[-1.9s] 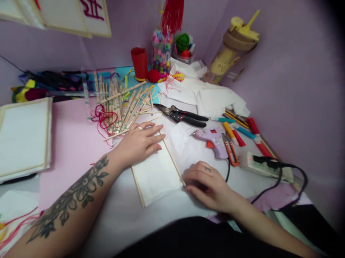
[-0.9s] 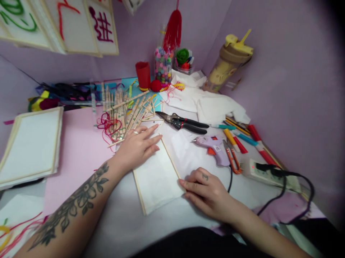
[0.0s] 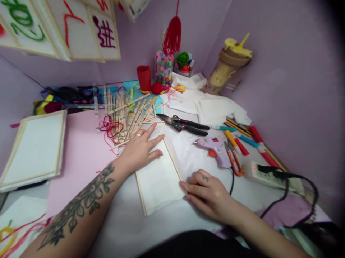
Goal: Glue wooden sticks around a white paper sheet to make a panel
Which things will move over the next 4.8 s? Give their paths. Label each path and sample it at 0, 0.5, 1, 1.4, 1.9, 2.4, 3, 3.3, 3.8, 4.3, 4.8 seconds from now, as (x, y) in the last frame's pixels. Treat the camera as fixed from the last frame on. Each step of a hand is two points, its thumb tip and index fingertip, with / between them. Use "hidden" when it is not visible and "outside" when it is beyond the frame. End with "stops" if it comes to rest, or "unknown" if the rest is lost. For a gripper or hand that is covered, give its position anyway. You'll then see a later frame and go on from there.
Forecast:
short thin wooden stick: hidden hidden hidden (140, 121) (167, 200) (162, 198) (160, 201) (159, 207) (179, 142) (143, 129) hidden
left hand: (160, 151)/(163, 136) (156, 144)/(160, 135) (162, 128)/(159, 129) (141, 130)/(137, 136) (161, 204)/(157, 202) (139, 212)/(140, 205) (142, 207)/(140, 203) (142, 209)/(140, 205) (138, 210)/(138, 209) (141, 214)/(141, 213) (111, 212)/(114, 197)
right hand: (189, 195)/(179, 186) (190, 198)/(180, 187) (198, 209)/(188, 200) (213, 215)/(203, 210) (176, 198)/(167, 192) (175, 207)/(172, 204) (177, 203)/(174, 202) (173, 206)/(171, 206) (176, 141)/(178, 143) (138, 132)/(140, 125) (128, 179)/(125, 172)

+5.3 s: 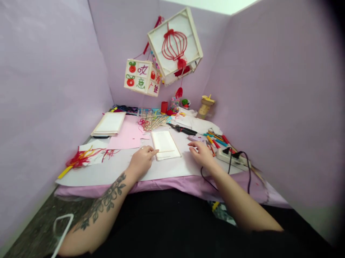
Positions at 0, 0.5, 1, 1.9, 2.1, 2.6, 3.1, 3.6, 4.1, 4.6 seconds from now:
black pruning shears: (182, 129) (181, 129) (187, 121) (216, 149) (214, 148) (211, 149) (206, 151) (182, 171) (174, 170) (173, 169)
thin wooden stick: (165, 151) (167, 150) (160, 145) (168, 155) (169, 155) (169, 155) stops
left hand: (151, 156)/(159, 151) (151, 157)/(159, 152) (147, 155)/(152, 150) (156, 158)/(157, 156) stops
right hand: (192, 147)/(189, 144) (185, 131)/(187, 130) (190, 120)/(193, 122) (211, 159)/(208, 161) (209, 160)/(206, 163) (206, 161)/(203, 165) (202, 165)/(199, 166) (186, 186)/(186, 187) (175, 182)/(179, 183) (174, 180)/(178, 181)

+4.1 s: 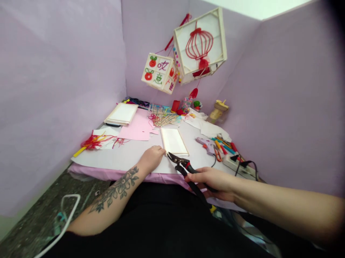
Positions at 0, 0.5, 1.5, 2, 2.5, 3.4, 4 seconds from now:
black pruning shears: (184, 166) (184, 164) (180, 153) (172, 151) (189, 143) (207, 143) (209, 144)
thin wooden stick: (177, 154) (178, 154) (167, 135) hidden hidden (179, 133) (185, 142)
left hand: (164, 153)/(165, 154) (165, 153)/(166, 153) (156, 145)/(158, 147) (150, 144)/(150, 148) (145, 139)/(147, 133) (171, 134)/(170, 137) (180, 146)/(177, 148)
right hand: (184, 177)/(187, 179) (183, 175)/(186, 177) (180, 165)/(184, 166) (170, 157)/(177, 162) (189, 150)/(192, 156) (205, 151)/(205, 155) (207, 151)/(205, 154)

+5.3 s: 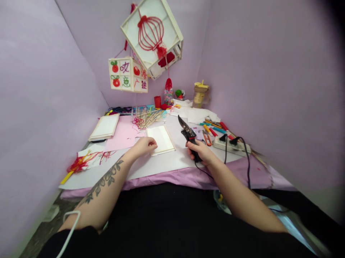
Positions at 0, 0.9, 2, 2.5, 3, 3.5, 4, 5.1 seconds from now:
thin wooden stick: (163, 148) (167, 150) hidden (157, 122) (157, 126) (160, 125) (164, 122) hidden

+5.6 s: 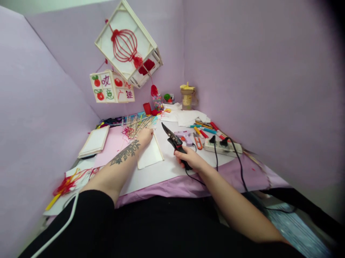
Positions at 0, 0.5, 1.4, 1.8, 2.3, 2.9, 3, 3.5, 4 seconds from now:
black pruning shears: (175, 142) (175, 142) (171, 121) stops
left hand: (152, 134)/(153, 136) (151, 133)/(151, 135) (133, 140)/(136, 140) (135, 144)/(138, 142) (138, 147)/(137, 143) (139, 148)/(138, 144) (139, 147)/(138, 144) (137, 145)/(138, 143) (134, 140)/(137, 141)
right hand: (174, 153)/(177, 155) (174, 153)/(177, 155) (171, 124)/(178, 121) (152, 130)/(152, 131) (143, 138)/(144, 139) (143, 139)/(144, 140) (143, 135)/(143, 135) (183, 138)/(189, 137) (178, 137)/(186, 134)

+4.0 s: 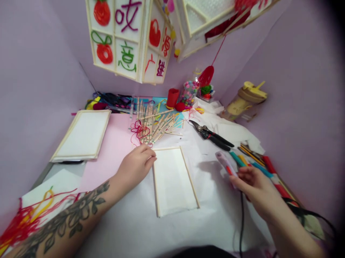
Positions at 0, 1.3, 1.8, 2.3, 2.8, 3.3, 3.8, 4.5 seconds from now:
lilac hot glue gun: (227, 166) (199, 145) (194, 150) (190, 148) (190, 152) (194, 152) (195, 151) (190, 152)
thin wooden stick: (167, 148) (171, 145) (155, 131) (155, 129) (154, 130) (161, 133) (167, 141) (154, 131)
left hand: (155, 156)/(156, 157) (160, 146)/(160, 149) (151, 138)/(152, 139) (153, 139)/(154, 141) (151, 140)/(153, 142) (156, 145)/(156, 146) (160, 148)/(160, 149) (152, 139)/(152, 141)
right hand: (227, 175)/(237, 170) (196, 152)/(192, 150) (185, 153)/(184, 156) (181, 150)/(182, 155) (181, 155)/(183, 159) (186, 155)/(186, 159) (187, 153)/(186, 158) (182, 156)/(182, 161)

